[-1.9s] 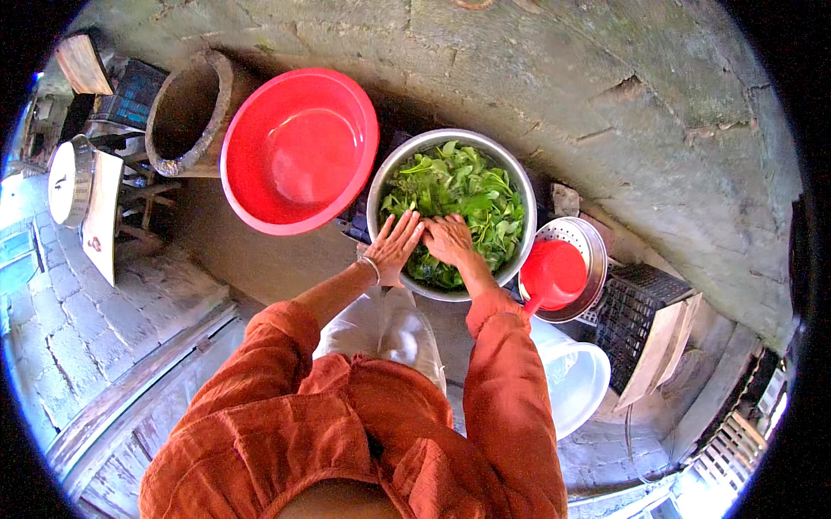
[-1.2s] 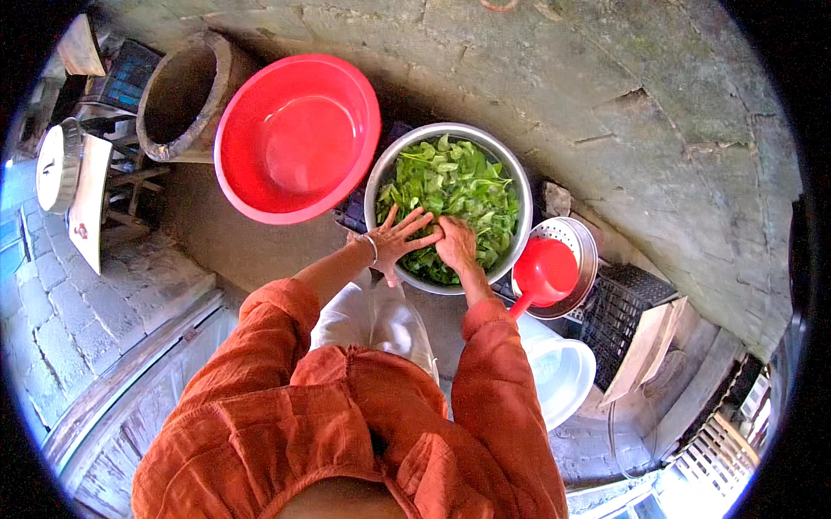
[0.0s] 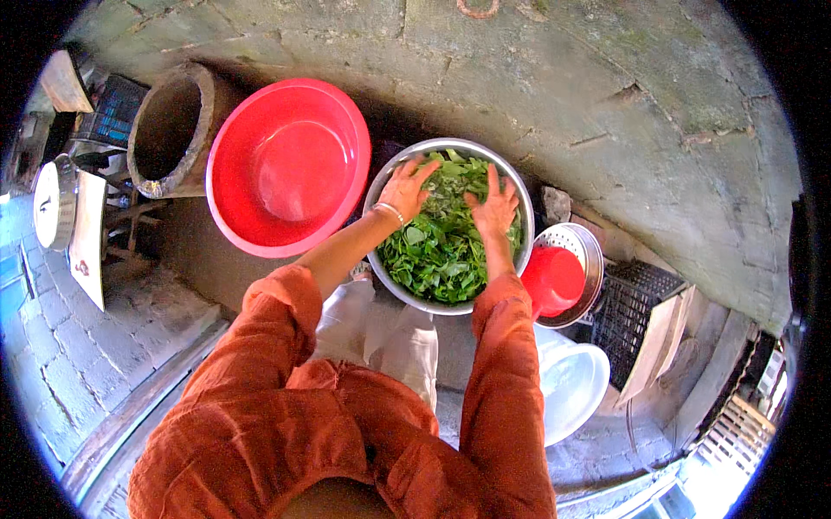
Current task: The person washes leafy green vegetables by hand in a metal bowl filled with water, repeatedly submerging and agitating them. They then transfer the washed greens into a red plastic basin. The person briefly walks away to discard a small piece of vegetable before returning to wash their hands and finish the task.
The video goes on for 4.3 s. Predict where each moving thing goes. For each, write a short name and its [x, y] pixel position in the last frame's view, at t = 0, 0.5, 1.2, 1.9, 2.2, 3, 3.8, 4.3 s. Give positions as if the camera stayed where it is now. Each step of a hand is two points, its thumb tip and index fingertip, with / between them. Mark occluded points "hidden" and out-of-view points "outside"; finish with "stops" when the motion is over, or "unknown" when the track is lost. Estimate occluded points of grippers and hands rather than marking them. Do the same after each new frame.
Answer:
pile of leafy greens: [447, 231] [453, 241] [453, 243] [451, 240] [453, 238] [442, 250] stops
handful of leafy greens: hidden [459, 176] [452, 182] [450, 181] [454, 186] [456, 184] [432, 181] [372, 156]
left hand: [426, 190]/[430, 172] [426, 205]/[443, 196] [436, 202]/[436, 189] [431, 203]/[433, 199] [429, 188]/[433, 184] [441, 193]/[447, 178] [441, 196]/[446, 179] [353, 169]/[357, 154]
right hand: [472, 196]/[489, 172] [475, 209]/[471, 195] [462, 203]/[464, 196] [463, 211]/[461, 200] [462, 208]/[466, 194] [465, 198]/[463, 179] [513, 202]/[472, 184] [506, 220]/[516, 210]

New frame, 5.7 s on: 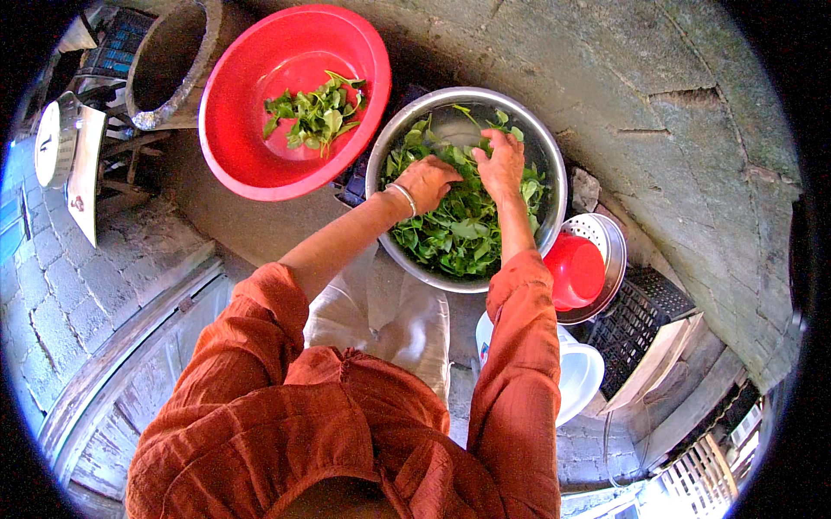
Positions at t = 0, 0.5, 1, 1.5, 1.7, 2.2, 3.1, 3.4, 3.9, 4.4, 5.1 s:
single broad green leaf: hidden hidden hidden [477, 150] [471, 153] [472, 154] [461, 172] [456, 184] [449, 184] [437, 163] [530, 184]
left hand: [446, 188]/[460, 178] [481, 149]/[480, 146] [480, 152]/[483, 151] [465, 155]/[464, 153] [466, 152]/[466, 151] [464, 149]/[466, 150] [450, 159]/[458, 158] [446, 169]/[458, 172] [461, 170]/[463, 174] [440, 141]/[454, 145] [453, 146]/[463, 142]
right hand: [476, 153]/[485, 133] [490, 157]/[493, 139] [492, 156]/[499, 136] [485, 162]/[496, 140] [484, 160]/[485, 145] [486, 157]/[484, 148] [507, 165]/[510, 154] [478, 165]/[469, 153] [474, 173]/[472, 164] [506, 148]/[512, 140] [533, 194]/[533, 190]

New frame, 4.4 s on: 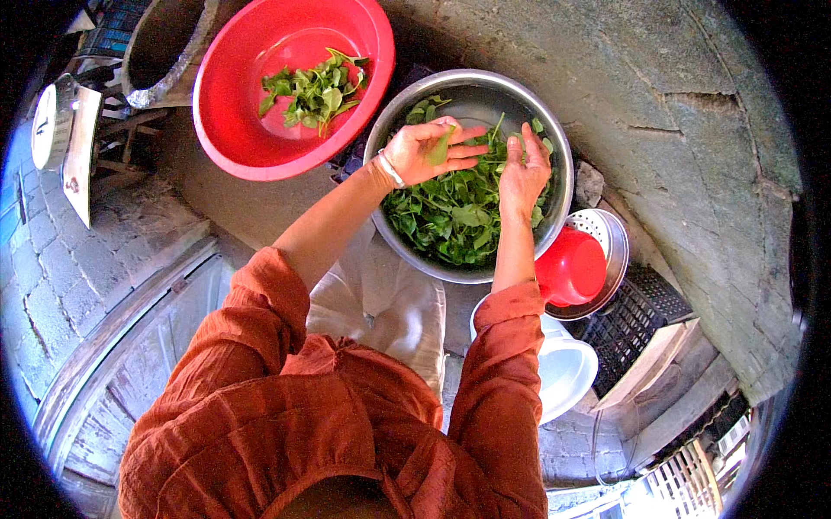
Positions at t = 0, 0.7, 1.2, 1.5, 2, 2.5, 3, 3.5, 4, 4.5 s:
pile of leafy greens: [456, 208] [456, 208] [456, 208] [456, 208] [456, 208] [456, 208] [456, 208] [447, 179] [464, 190] [466, 185]
single broad green leaf: [440, 147] [537, 175] [505, 165] [467, 150] [326, 159] [334, 168] [342, 175] [349, 183] stops
left hand: [445, 124]/[459, 129] [458, 130]/[468, 127] [459, 171]/[464, 158] [452, 176]/[455, 166] [460, 192]/[467, 185] [466, 199]/[474, 186] [462, 204]/[473, 188] [448, 186]/[457, 179] [447, 173]/[456, 158] [438, 148]/[441, 134]
right hand: [514, 136]/[521, 128] [539, 186]/[539, 182] [511, 176]/[520, 167] [474, 161]/[480, 149] [342, 158]/[341, 149] [337, 182]/[337, 176] [341, 191]/[348, 189] [470, 148]/[478, 137] [485, 177]/[486, 163] [494, 165]/[493, 148]

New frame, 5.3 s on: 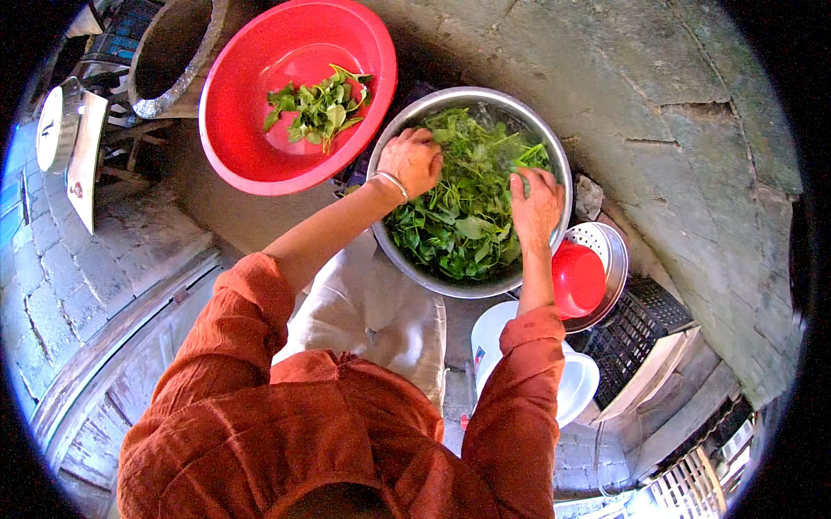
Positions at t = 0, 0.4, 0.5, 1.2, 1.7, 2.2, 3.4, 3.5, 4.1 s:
left hand: [438, 162]/[436, 158] [442, 181]/[453, 173] [444, 181]/[448, 170] [455, 203]/[457, 193] [453, 244]/[465, 230] [452, 258]/[459, 245] [453, 261]/[462, 248] [452, 261]/[462, 248] [450, 189]/[453, 177]
right hand: [511, 180]/[517, 172] [486, 186]/[488, 174] [480, 186]/[482, 176] [481, 179]/[487, 177] [490, 188]/[501, 172] [467, 178]/[463, 165] [483, 169]/[477, 155] [478, 171]/[471, 157] [508, 186]/[520, 177]

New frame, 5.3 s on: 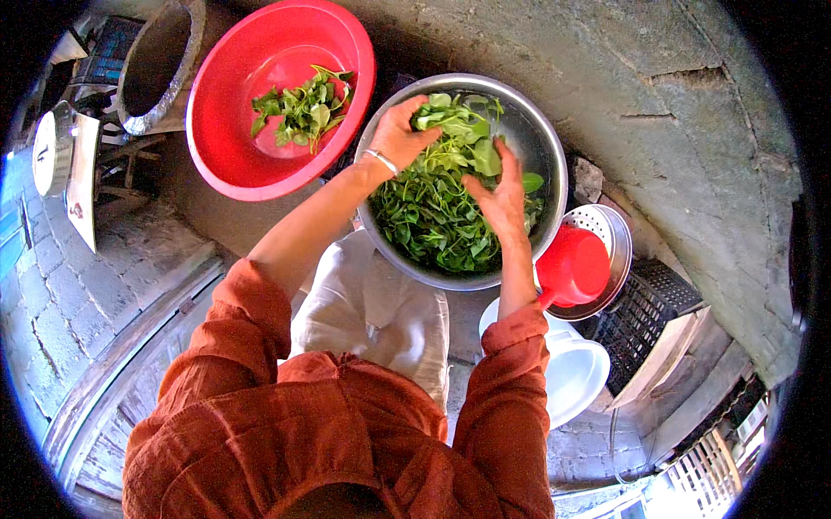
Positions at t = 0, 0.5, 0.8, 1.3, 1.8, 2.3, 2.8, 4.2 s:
pile of leafy greens: [441, 214] [444, 212] [447, 201] [450, 201] [456, 196] [454, 194] stops
handful of leafy greens: [454, 132] [386, 99] [268, 83] [287, 111] stops
left hand: [441, 130]/[441, 107] [358, 91]/[351, 63] [232, 81]/[223, 64] [409, 156]/[419, 138] [456, 195]/[457, 157] [445, 245]/[465, 231] [444, 244]/[464, 240] [443, 247]/[470, 240]
right hand: [469, 179]/[495, 142] [477, 188]/[479, 159] [479, 189]/[488, 160] [478, 159]/[483, 146] [478, 183]/[475, 164] [487, 148]/[499, 129] [490, 169]/[493, 143] [447, 172]/[451, 162]

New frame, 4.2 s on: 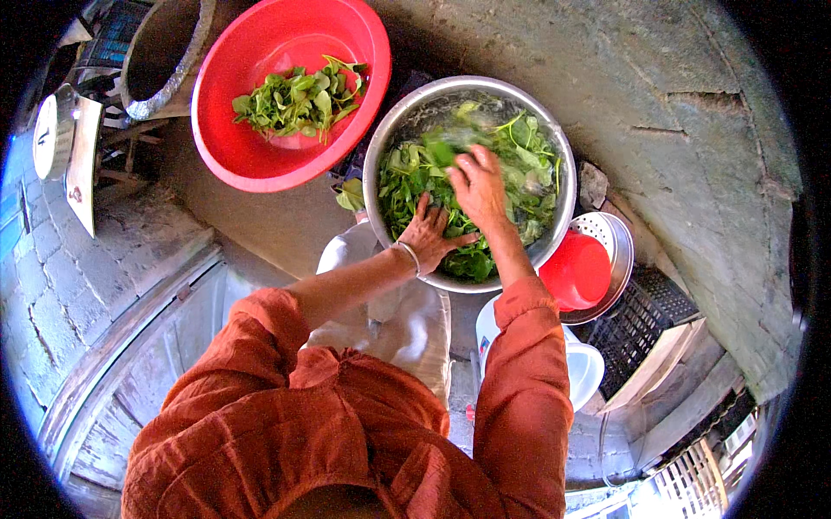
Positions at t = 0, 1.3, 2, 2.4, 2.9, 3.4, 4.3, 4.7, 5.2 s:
pile of leafy greens: [465, 192] [464, 187] [458, 183] [447, 196] [456, 200] [456, 200] [457, 192] stops
handful of leafy greens: hidden hidden hidden [451, 119] [502, 131] [262, 96] [285, 109] stops
left hand: [446, 247]/[474, 240] [449, 245]/[476, 238] [451, 244]/[478, 238] [446, 248]/[463, 235] [451, 246]/[472, 239] [457, 251]/[485, 240] [446, 252]/[480, 223] [444, 252]/[468, 226] [444, 252]/[467, 233]
right hand: [455, 172]/[460, 162] [467, 165]/[469, 152] [484, 145]/[511, 141] [413, 133]/[469, 106] [479, 131]/[490, 122] [243, 129]/[266, 78] [482, 190]/[505, 166] [514, 156]/[532, 139] [469, 195]/[470, 176]

